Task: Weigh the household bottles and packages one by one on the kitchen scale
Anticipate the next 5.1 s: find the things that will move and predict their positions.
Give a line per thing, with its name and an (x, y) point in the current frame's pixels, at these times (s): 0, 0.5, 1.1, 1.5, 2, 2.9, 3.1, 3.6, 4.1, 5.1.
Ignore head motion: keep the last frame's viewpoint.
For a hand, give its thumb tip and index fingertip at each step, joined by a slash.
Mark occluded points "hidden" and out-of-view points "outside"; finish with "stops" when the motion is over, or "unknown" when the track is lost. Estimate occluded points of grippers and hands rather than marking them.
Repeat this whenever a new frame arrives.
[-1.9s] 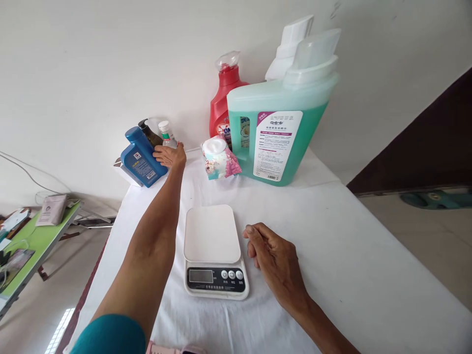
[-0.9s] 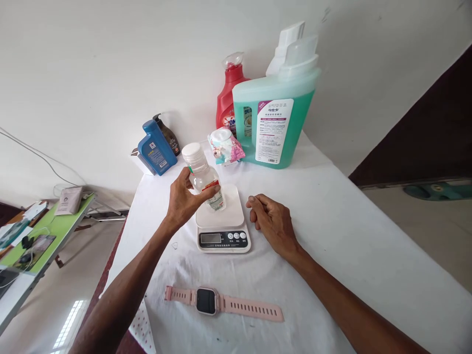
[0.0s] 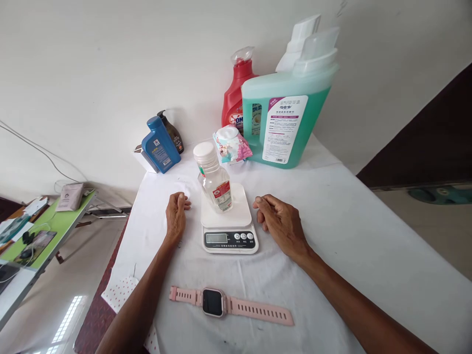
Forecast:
small clear bottle with white cap: (215, 180) (215, 180) (213, 179) (248, 141) (263, 145) stops
blue plastic bottle: (160, 147) (160, 147) (160, 147) (160, 147) (160, 147) (164, 144) (166, 145) (171, 164) (215, 176) (219, 173)
left hand: (182, 193)/(186, 196) (182, 193)/(188, 197) (232, 187)/(215, 178) (271, 149)/(250, 146) (282, 152)/(256, 139) (164, 146)/(149, 142) (168, 147)/(154, 144) (169, 161)/(155, 159) (216, 178)/(199, 170) (177, 194)/(188, 206)

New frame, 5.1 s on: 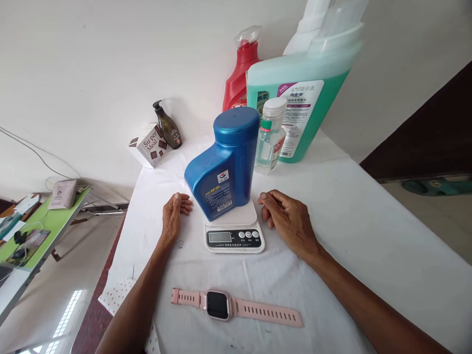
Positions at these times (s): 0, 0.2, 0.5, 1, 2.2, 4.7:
blue plastic bottle: (224, 167) (224, 167) (224, 167) (224, 167) (224, 172) (315, 146)
white Super Meal box: (150, 147) (150, 147) (150, 147) (150, 147) (150, 147) (161, 171)
left hand: (177, 192)/(188, 204) (181, 192)/(189, 205) (185, 193)/(190, 205) (180, 192)/(189, 202) (221, 178)/(202, 175) (152, 185)/(128, 174)
right hand: (260, 192)/(260, 208) (260, 193)/(259, 208) (260, 192)/(259, 208) (268, 198)/(267, 213) outside outside/(236, 340)

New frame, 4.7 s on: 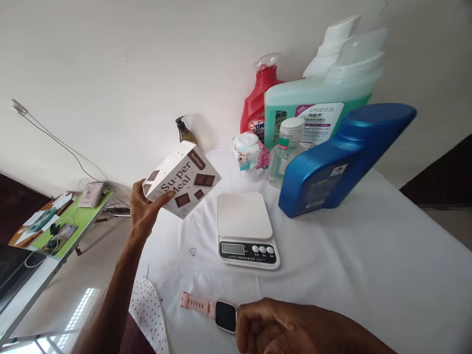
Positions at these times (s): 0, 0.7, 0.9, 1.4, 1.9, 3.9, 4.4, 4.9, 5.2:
white Super Meal box: (181, 180) (237, 198) (237, 198) (237, 198) (238, 198) (365, 209) stops
dark olive pump bottle: (186, 133) (186, 133) (186, 133) (186, 133) (186, 133) (186, 133) (195, 141) (229, 168) (251, 190)
left hand: (174, 192)/(153, 181) (171, 199)/(187, 187) (191, 205)/(196, 209) (201, 214)/(202, 215) (187, 207)/(197, 209) (191, 126)/(176, 120) (196, 131)/(189, 133) (226, 141)/(222, 145) (258, 166)/(249, 163)

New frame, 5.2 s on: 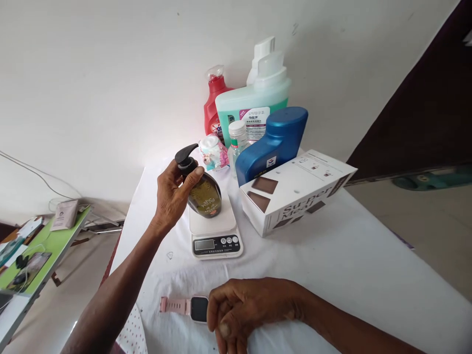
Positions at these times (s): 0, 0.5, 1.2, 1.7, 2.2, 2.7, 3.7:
left hand: (203, 168)/(199, 166) (168, 200)/(182, 193) (178, 210)/(186, 212) (180, 211)/(186, 212) (183, 212)/(186, 214) (185, 215)/(186, 215) (186, 217)/(184, 213)
right hand: (227, 344)/(215, 330) outside/(217, 339) (205, 287)/(235, 289) (215, 303)/(236, 308) (219, 304)/(235, 308) (219, 299)/(236, 305) (218, 297)/(234, 301)

